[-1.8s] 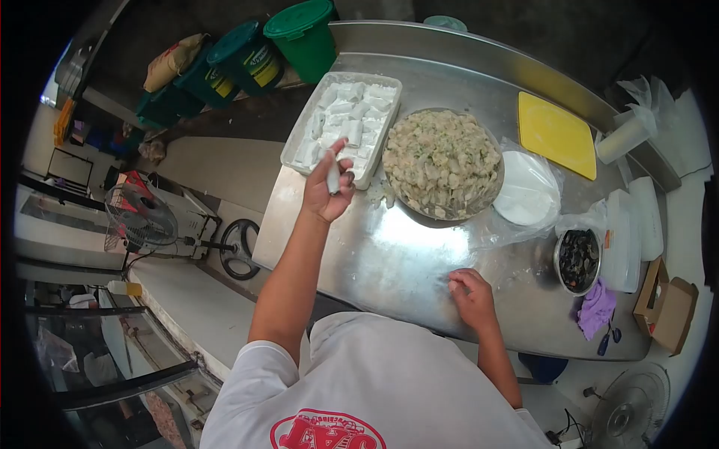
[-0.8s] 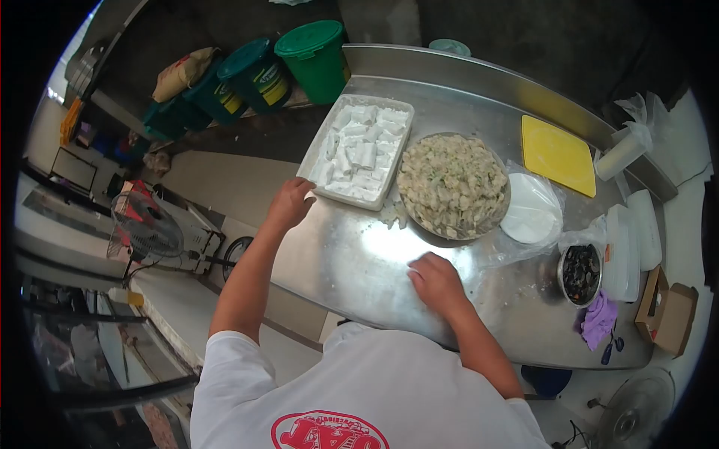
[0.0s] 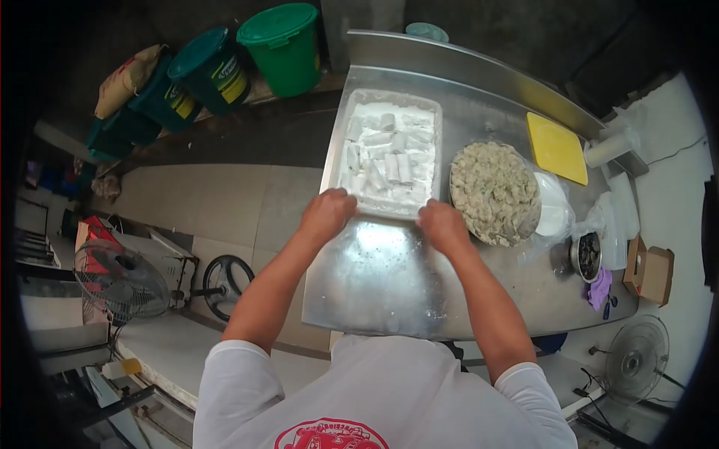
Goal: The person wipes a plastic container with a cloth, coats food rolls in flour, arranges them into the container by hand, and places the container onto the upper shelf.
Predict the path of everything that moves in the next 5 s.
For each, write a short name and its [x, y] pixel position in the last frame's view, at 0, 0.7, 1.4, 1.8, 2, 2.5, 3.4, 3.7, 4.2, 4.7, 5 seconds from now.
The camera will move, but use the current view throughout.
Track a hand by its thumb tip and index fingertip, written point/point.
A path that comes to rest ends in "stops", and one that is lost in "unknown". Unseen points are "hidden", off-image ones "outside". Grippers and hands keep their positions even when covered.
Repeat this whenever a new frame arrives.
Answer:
clear plastic container: [609, 230] [609, 230] [609, 230] [609, 230] [609, 230] [600, 230] [602, 231] [615, 230] [640, 257] [624, 305] [645, 314]
thin clear plastic bag: [632, 126] [632, 126] [632, 126] [632, 126] [632, 126] [632, 126] [637, 126] [646, 135] [635, 133] stops
left hand: [353, 211]/[349, 211] [342, 232]/[339, 232] [331, 199]/[327, 193] [389, 232]/[388, 227] [461, 265]/[459, 266] [583, 254]/[587, 245] [633, 140]/[633, 131] [649, 133]/[646, 127] [623, 259]/[625, 257] [593, 292]/[594, 290] [599, 289]/[598, 282]
right hand: [422, 226]/[428, 227] [416, 234]/[419, 236] [432, 227]/[422, 208] [557, 237]/[557, 237] [609, 246]/[609, 248] [619, 251]/[622, 246] [624, 249]/[625, 247] [635, 250]/[635, 247] [645, 289]/[648, 294] [628, 334]/[630, 340] [644, 349]/[645, 350]

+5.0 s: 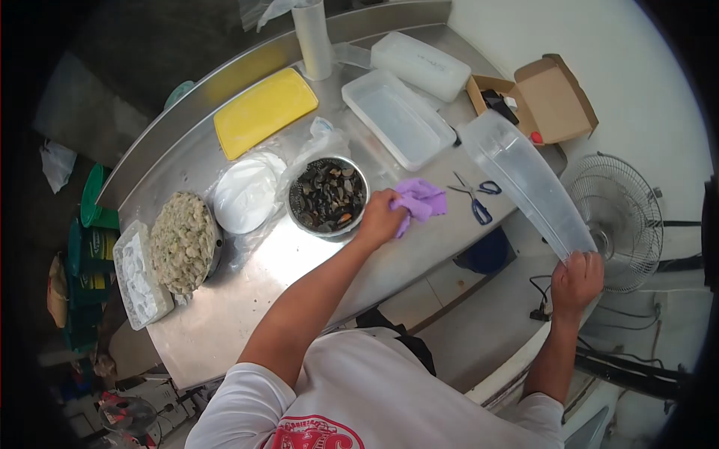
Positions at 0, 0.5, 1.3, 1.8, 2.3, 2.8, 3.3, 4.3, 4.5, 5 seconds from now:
clear plastic container: [526, 189] [488, 228] [432, 237] [429, 242] [445, 218] [512, 220] [275, 240] [191, 354] stops
purple cloth: [419, 202] [408, 221] [424, 207] [422, 204] [442, 234] [430, 204] [403, 205] stops
left hand: [404, 211]/[398, 201] [394, 234]/[391, 230] [447, 250]/[456, 238] [404, 225]/[403, 222] [449, 269]/[461, 250] [419, 217]/[422, 181] [223, 308]/[226, 295] [124, 306]/[122, 298] [143, 298]/[133, 289] [132, 285]/[124, 283]
right hand: [565, 256]/[567, 260] [525, 274]/[526, 274] [464, 259]/[462, 248] [468, 269]/[467, 259] [481, 245]/[482, 235] [530, 273]/[534, 259] [312, 279]/[315, 269] [142, 304]/[138, 278] [151, 298]/[145, 273] [134, 253]/[134, 233]

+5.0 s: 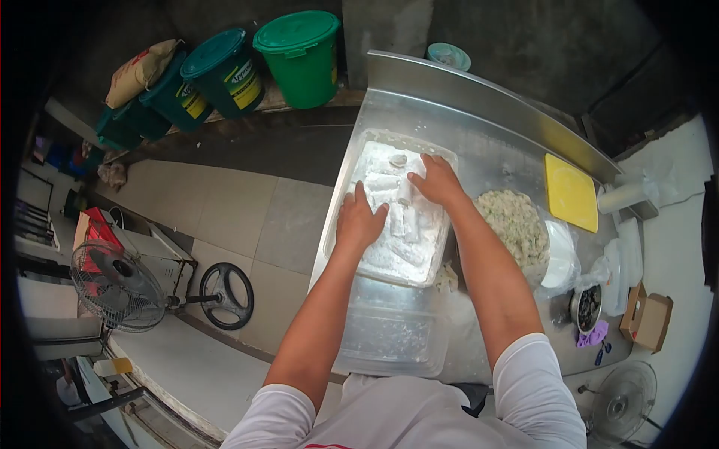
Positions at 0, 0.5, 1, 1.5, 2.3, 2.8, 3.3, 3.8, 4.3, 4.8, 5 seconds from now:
left hand: [385, 207]/[355, 184] [415, 153]/[388, 155] [408, 138]/[405, 148] [400, 164]/[390, 173] [398, 174]/[387, 168] [393, 162]/[390, 167] [391, 162]/[386, 159] [387, 169]/[386, 156] [392, 173]/[376, 159] [389, 164]/[383, 149] [386, 181]/[374, 161]
right hand: [410, 174]/[424, 154] [411, 154]/[417, 162] [424, 142]/[413, 154] [405, 161]/[407, 173] [415, 171]/[423, 169] [410, 177]/[413, 174] [415, 167]/[418, 158] [418, 176]/[412, 164] [409, 175]/[418, 164] [403, 176]/[406, 158] [393, 190]/[403, 167]

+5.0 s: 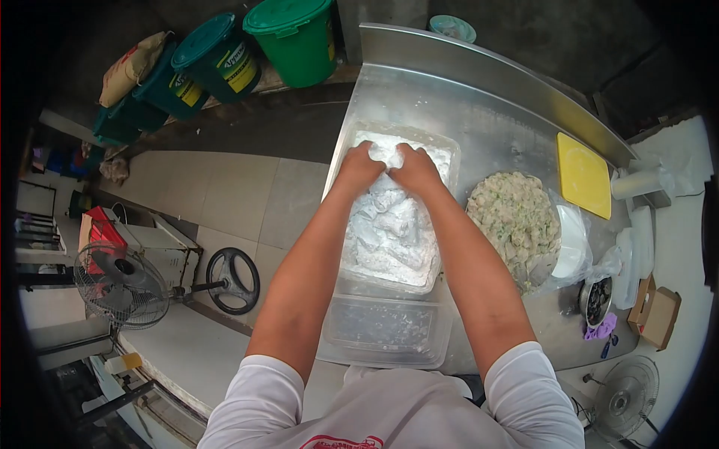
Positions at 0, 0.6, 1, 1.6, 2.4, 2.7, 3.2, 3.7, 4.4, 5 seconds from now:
white food roll: hidden [364, 179] [368, 169] [415, 350] [418, 362] stops
small bunch of floured rolls: hidden [424, 163] [438, 226] [449, 313] [415, 325] [417, 329] [422, 325] stops
white food roll: hidden hidden hidden hidden hidden hidden [392, 218] [450, 311] [427, 312] [429, 310]
left hand: [383, 163]/[371, 142] [384, 180]/[374, 159] [371, 192]/[369, 158] [412, 357]/[419, 336] [410, 341]/[406, 316] [410, 346]/[406, 322] [403, 322]/[400, 304] [435, 333]/[428, 309] [413, 326]/[408, 302] [417, 317]/[411, 302]
right hand: [391, 172]/[402, 146] [418, 176]/[426, 160] [434, 240]/[441, 229] [450, 324]/[456, 314] [435, 336]/[430, 321] [434, 334]/[426, 318] [397, 231]/[396, 209] [453, 322]/[459, 305] [439, 337]/[437, 328] [441, 335]/[437, 331]

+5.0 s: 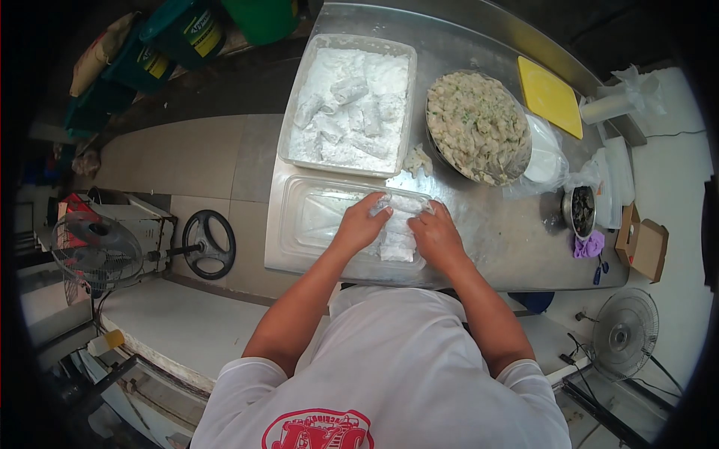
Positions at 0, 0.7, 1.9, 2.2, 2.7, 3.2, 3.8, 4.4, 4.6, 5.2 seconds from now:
left hand: [391, 211]/[383, 199] [392, 237]/[379, 218] [395, 213]/[382, 203] [400, 213]/[384, 200] [392, 215]/[382, 192] [397, 206]/[385, 196] [395, 234]/[380, 217] [345, 123]/[333, 98] [336, 116]/[326, 88] [337, 106]/[339, 85]
right hand: [420, 231]/[415, 227] [414, 259]/[413, 249] [422, 226]/[420, 207] [422, 221]/[419, 205] [426, 221]/[425, 204] [426, 215]/[428, 203] [421, 234]/[425, 221] [401, 165]/[404, 140] [355, 106]/[350, 78] [358, 80]/[363, 65]

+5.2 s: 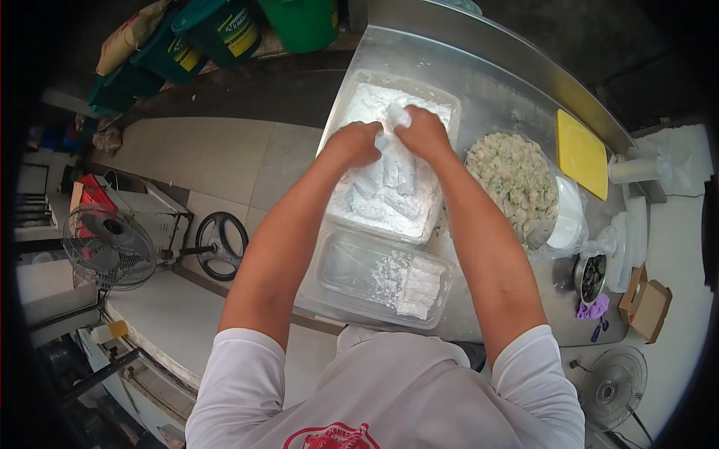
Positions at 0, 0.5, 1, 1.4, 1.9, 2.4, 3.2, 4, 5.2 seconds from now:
small bunch of floured rolls: [398, 117] [400, 136] [392, 140] [390, 120] [390, 133] [445, 139] [431, 270] [391, 265] [397, 263]
white food roll: hidden hidden hidden [362, 121] [386, 154] [396, 175] [384, 294] [383, 311] [383, 311]
left hand: [373, 156]/[377, 131] [373, 184]/[380, 144] [364, 176]/[369, 152] [362, 137]/[365, 120] [386, 174]/[379, 141] [390, 179]/[390, 155] [380, 291]/[397, 265] [382, 264]/[374, 244] [401, 283]/[395, 261]
right hand: [398, 129]/[405, 111] [396, 144]/[402, 118] [400, 148]/[398, 129] [393, 133]/[390, 106] [395, 144]/[385, 122] [446, 151]/[445, 126] [430, 283]/[437, 260] [412, 281]/[406, 266] [413, 214]/[413, 204]

